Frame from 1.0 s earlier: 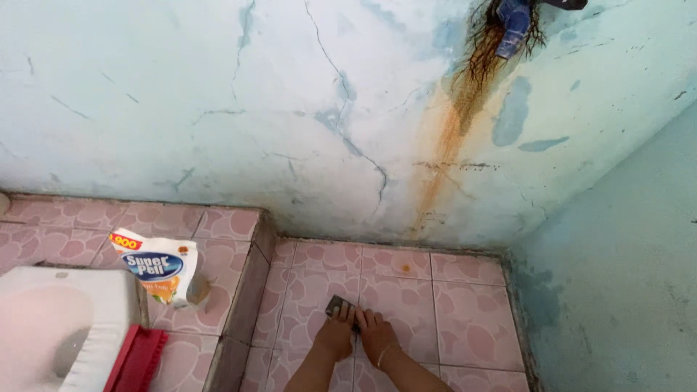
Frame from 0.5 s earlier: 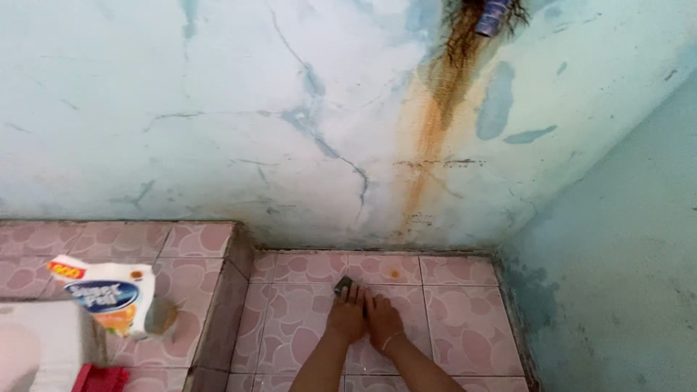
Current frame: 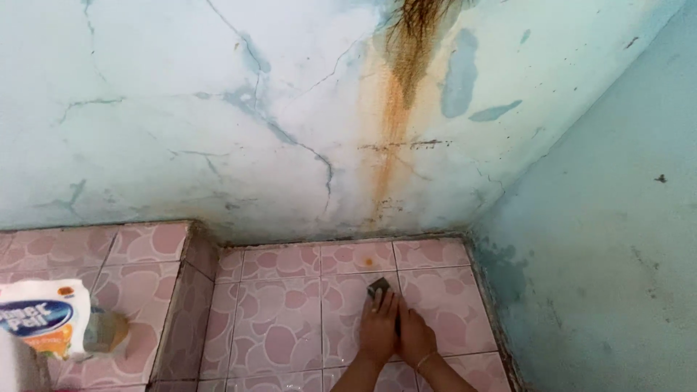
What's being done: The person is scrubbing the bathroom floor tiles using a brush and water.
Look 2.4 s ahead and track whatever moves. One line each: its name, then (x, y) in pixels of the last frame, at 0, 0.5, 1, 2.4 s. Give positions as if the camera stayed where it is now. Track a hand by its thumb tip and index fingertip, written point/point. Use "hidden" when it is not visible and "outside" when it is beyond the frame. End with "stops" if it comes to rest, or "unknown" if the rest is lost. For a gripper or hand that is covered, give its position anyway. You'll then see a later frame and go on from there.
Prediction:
dark scrub brush: (386, 298) (275, 315) (378, 272) (392, 282)
left hand: (396, 321)/(395, 294) (291, 336)/(279, 311) (381, 294)/(385, 268) (393, 294)/(397, 279)
right hand: (394, 330)/(406, 294) (295, 337)/(288, 306) (387, 295)/(391, 264) (398, 307)/(407, 275)

